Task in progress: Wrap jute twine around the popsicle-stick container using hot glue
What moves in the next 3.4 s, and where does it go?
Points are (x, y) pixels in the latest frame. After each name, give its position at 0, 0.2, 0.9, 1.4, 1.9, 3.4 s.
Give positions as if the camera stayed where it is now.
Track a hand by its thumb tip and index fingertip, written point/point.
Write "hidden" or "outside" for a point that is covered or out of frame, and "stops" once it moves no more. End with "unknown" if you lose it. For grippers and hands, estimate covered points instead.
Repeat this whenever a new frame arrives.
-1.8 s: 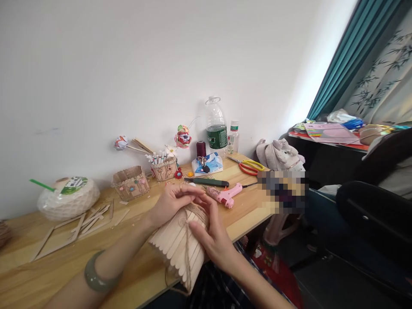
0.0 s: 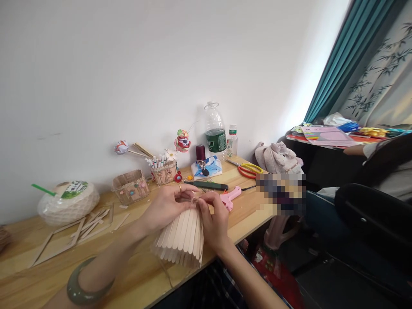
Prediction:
popsicle-stick container: (182, 233) (189, 214) (187, 217) (186, 221) (186, 222) (189, 214)
jute twine: (196, 204) (210, 193) (204, 200) (194, 198) (194, 201) (197, 194)
left hand: (197, 202)/(200, 191) (193, 194)/(196, 184) (192, 200)/(195, 192) (197, 205)/(197, 196) (196, 209)/(199, 196) (190, 195)/(190, 192)
right hand: (201, 198)/(200, 202) (217, 186)/(216, 190) (217, 195)/(205, 198) (199, 209)/(197, 212) (206, 198)/(204, 202) (246, 167)/(248, 164)

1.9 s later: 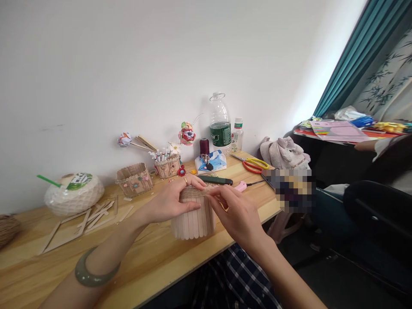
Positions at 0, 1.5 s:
popsicle-stick container: (192, 216) (195, 209)
left hand: (202, 204)/(205, 191) (196, 190)/(196, 186)
right hand: (212, 193)/(209, 196) (252, 162)/(254, 159)

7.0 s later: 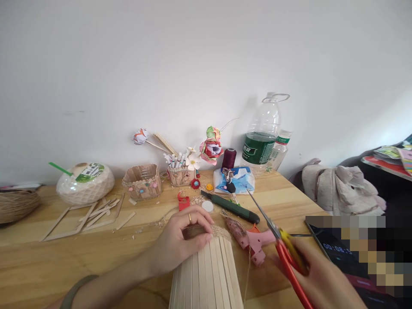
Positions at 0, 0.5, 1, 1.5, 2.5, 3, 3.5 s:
popsicle-stick container: (205, 271) (213, 273) (211, 273) (208, 270) (210, 220) (222, 239) (225, 230)
jute twine: (220, 233) (226, 234) (221, 235) (210, 232) (202, 200) (222, 228) (230, 235)
red and yellow scissors: hidden (271, 197) (285, 189) (280, 197) stops
left hand: (211, 235)/(211, 238) (196, 298)/(219, 237) (190, 302)/(217, 225) (175, 295)/(209, 232) (199, 227)/(199, 190) (211, 249)/(224, 215) (226, 262)/(232, 219)

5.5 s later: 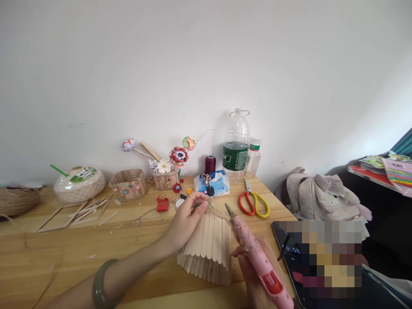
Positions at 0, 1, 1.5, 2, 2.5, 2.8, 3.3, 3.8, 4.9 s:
popsicle-stick container: (207, 243) (212, 236) (213, 233) (213, 232) (212, 232) (212, 232) (210, 232) (210, 232) (207, 230)
pink hot glue gun: (259, 260) (269, 270) (263, 274) (260, 275) (257, 276) (255, 276) (259, 276) (265, 273) (259, 270)
left hand: (207, 203)/(209, 202) (204, 273)/(207, 208) (207, 266)/(210, 209) (206, 264)/(210, 209) (207, 264)/(210, 210) (207, 261)/(211, 210) (205, 262)/(208, 210) (201, 259)/(207, 209) (196, 254)/(200, 207)
right hand: (236, 250)/(232, 237) (253, 266)/(243, 259) (251, 269)/(238, 256) unknown

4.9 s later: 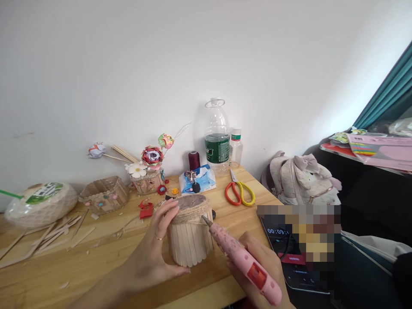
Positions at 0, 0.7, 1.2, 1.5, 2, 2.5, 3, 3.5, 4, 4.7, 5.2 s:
popsicle-stick container: (190, 231) (189, 231) (184, 231) (177, 238) (173, 245) (172, 248) (174, 248) (174, 247) (173, 244) (169, 249) (170, 251)
jute twine: (192, 215) (192, 215) (186, 213) (177, 215) (172, 220) (170, 223) (171, 221) (172, 220) (171, 219) (169, 226) (170, 227)
pink hot glue gun: (243, 262) (243, 259) (245, 231) (228, 219) (229, 222) stops
left hand: (183, 257)/(179, 209) (183, 258)/(178, 208) (175, 259)/(167, 206) (167, 274)/(157, 210) (165, 286)/(152, 214) (166, 289)/(155, 216) (165, 287)/(156, 217) (165, 285)/(157, 215) (162, 283)/(152, 215) (159, 288)/(148, 221) (159, 290)/(149, 224)
right hand: (229, 256)/(227, 251) (229, 251)/(229, 253) (238, 230)/(239, 233) (240, 223)/(236, 213) (202, 235)/(201, 229) (189, 227)/(185, 236) (189, 215)/(188, 226) (191, 218)/(191, 230) (194, 214)/(200, 224) (183, 223)/(186, 209) (190, 225)/(189, 213)

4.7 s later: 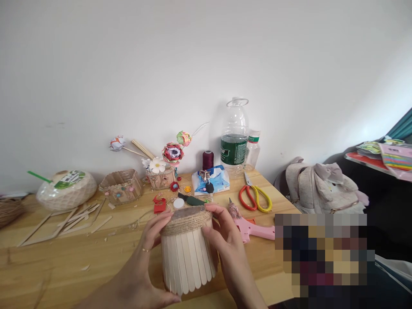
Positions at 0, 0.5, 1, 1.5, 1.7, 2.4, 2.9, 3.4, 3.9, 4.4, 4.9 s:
right hand: (204, 225)/(205, 210) (210, 228)/(209, 214) (206, 229)/(209, 215) (210, 227)/(210, 216) (208, 230)/(210, 217) (210, 226)/(208, 214) (207, 228)/(209, 216) (208, 229)/(210, 213) (210, 225)/(209, 212) stops

